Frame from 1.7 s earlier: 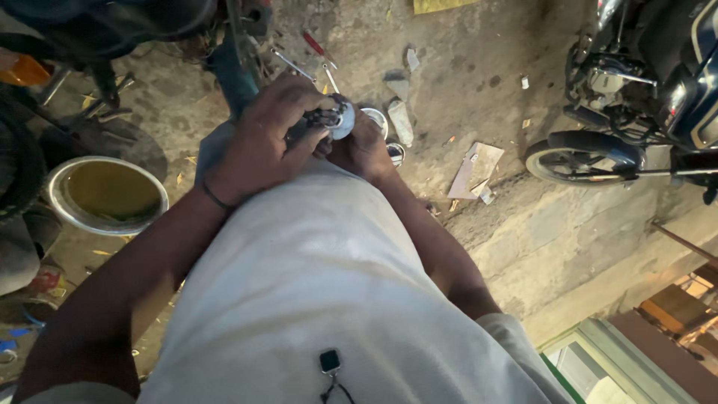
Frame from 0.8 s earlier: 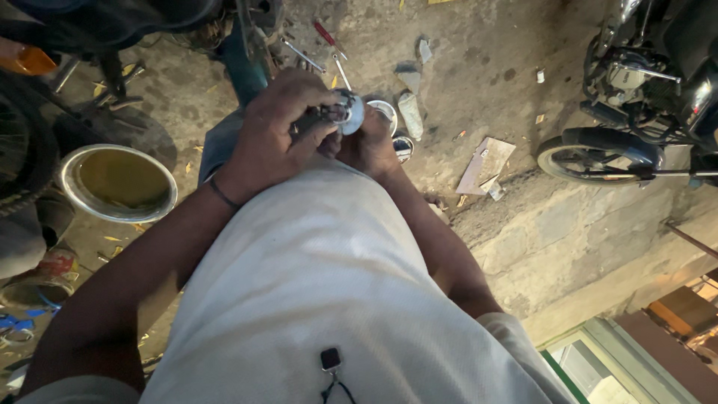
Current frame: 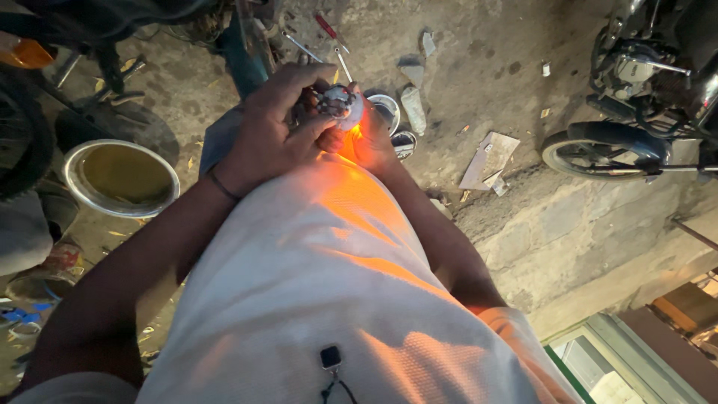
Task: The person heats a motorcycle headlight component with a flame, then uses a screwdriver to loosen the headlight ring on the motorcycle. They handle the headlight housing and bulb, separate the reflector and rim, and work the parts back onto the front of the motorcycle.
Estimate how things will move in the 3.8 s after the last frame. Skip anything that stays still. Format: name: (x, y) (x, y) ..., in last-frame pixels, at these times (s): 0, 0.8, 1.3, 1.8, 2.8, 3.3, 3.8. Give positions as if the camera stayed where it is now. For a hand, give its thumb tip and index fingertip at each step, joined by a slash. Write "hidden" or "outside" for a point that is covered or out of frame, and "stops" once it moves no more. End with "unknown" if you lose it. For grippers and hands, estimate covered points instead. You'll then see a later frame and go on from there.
headlight bulb in white socket: (342, 107) (333, 110) (327, 110) (316, 107) (179, 96) (194, 108) (237, 139)
left hand: (331, 121)/(332, 72) (327, 121)/(322, 80) (315, 121)/(311, 91) (311, 117)/(303, 76) (163, 112)/(172, 71) (174, 126)/(181, 92) (213, 145)/(223, 132)
right hand: (362, 86)/(326, 111) (361, 90)/(323, 98) (348, 98)/(317, 95) (369, 83)/(332, 96) (314, 124)/(299, 135) (304, 122)/(294, 135) (304, 129)/(299, 136)

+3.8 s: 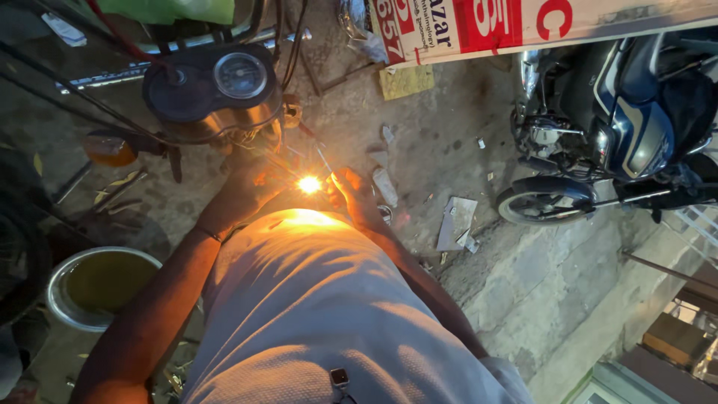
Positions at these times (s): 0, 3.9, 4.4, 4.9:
headlight bulb in white socket: (298, 183) (278, 189) (278, 188) (267, 192)
left hand: (283, 188)/(288, 179) (267, 192)/(269, 179) (266, 190)/(273, 173) (275, 214)/(269, 177)

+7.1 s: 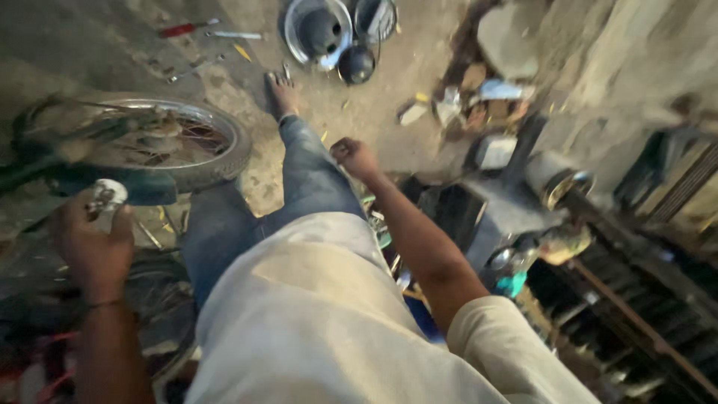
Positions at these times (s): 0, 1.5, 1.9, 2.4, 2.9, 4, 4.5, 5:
large headlight with chrome rim and cracked housing: (317, 31) hidden hidden hidden hidden hidden hidden (314, 100)
small glossy black headlight with chrome rim: (356, 64) (337, 102) (304, 140) (286, 140) (269, 159) hidden (318, 102) hidden
left hand: (128, 214)/(99, 201) (293, 196)/(291, 192) (267, 165)/(270, 162) (261, 155)/(258, 144) (262, 164)/(253, 151) (271, 171)/(270, 167) stops
right hand: (327, 143)/(327, 143) (340, 81)/(343, 89) (336, 136)/(323, 143) (311, 133)/(298, 136) (286, 142)/(286, 151) unknown

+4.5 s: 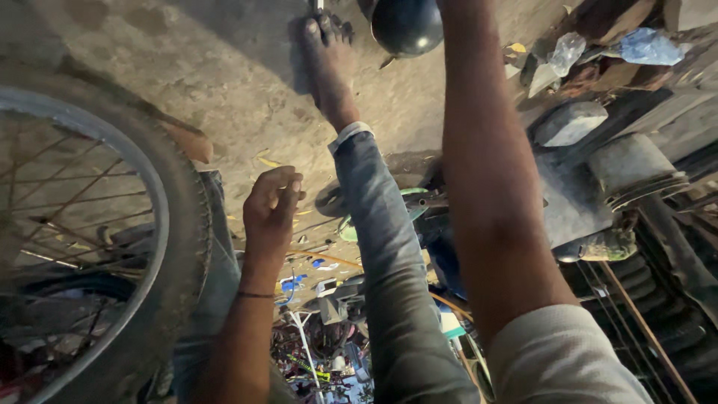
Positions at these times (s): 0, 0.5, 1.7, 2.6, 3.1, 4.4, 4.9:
large headlight with chrome rim and cracked housing: hidden (395, 15) (292, 177) (272, 259) (263, 255) (258, 166) (273, 168)
small glossy black headlight with chrome rim: (406, 25) hidden hidden hidden (401, 94) (407, 74) hidden
left hand: (296, 184)/(294, 175) (294, 182)/(293, 169) (225, 199)/(224, 155) (222, 216)/(251, 198) (216, 217)/(249, 202) (204, 178)/(196, 156) (210, 173)/(229, 179)

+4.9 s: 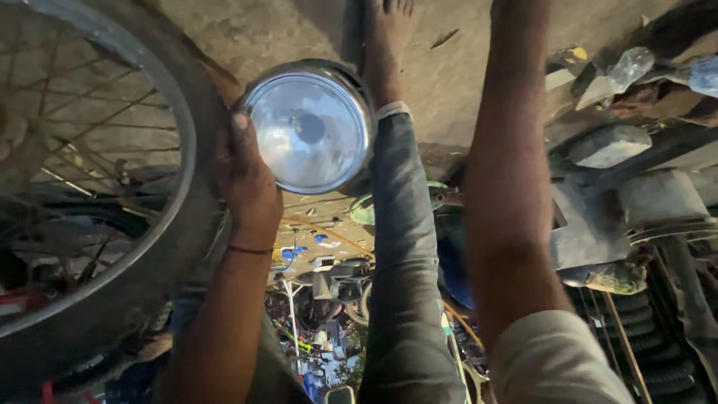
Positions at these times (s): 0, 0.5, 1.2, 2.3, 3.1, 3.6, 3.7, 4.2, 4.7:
large headlight with chrome rim and cracked housing: (305, 128) (319, 141) (321, 145) (334, 162) (312, 122) (296, 112) stops
left hand: (243, 120)/(260, 130) (236, 116)/(281, 106) (260, 132)/(254, 96) (243, 145)/(301, 127) (228, 177)/(266, 109) (243, 168)/(267, 121) (245, 167)/(267, 123) (245, 168)/(261, 121) (234, 132)/(272, 97)

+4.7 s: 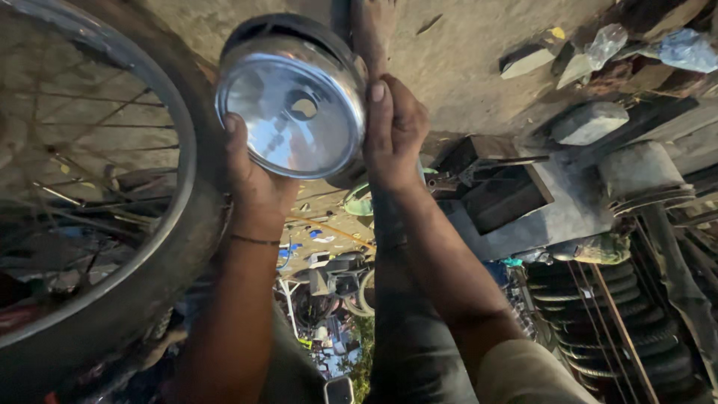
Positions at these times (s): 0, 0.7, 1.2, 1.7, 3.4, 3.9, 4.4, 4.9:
large headlight with chrome rim and cracked housing: (292, 99) (289, 97) (288, 101) (287, 105) (304, 99) (304, 116) (308, 125) (311, 125)
left hand: (232, 124)/(264, 89) (228, 134)/(253, 97) (225, 115)/(259, 91) (219, 124)/(243, 98) (255, 116)/(277, 96) (245, 120)/(273, 105) (242, 118)/(278, 102) (243, 122)/(278, 104)
right hand: (384, 85)/(373, 98) (382, 81)/(362, 108) (367, 101)/(363, 104) (380, 137)/(377, 148) outside (409, 198)/(406, 175) (391, 216)/(372, 177) (391, 209)/(373, 169)

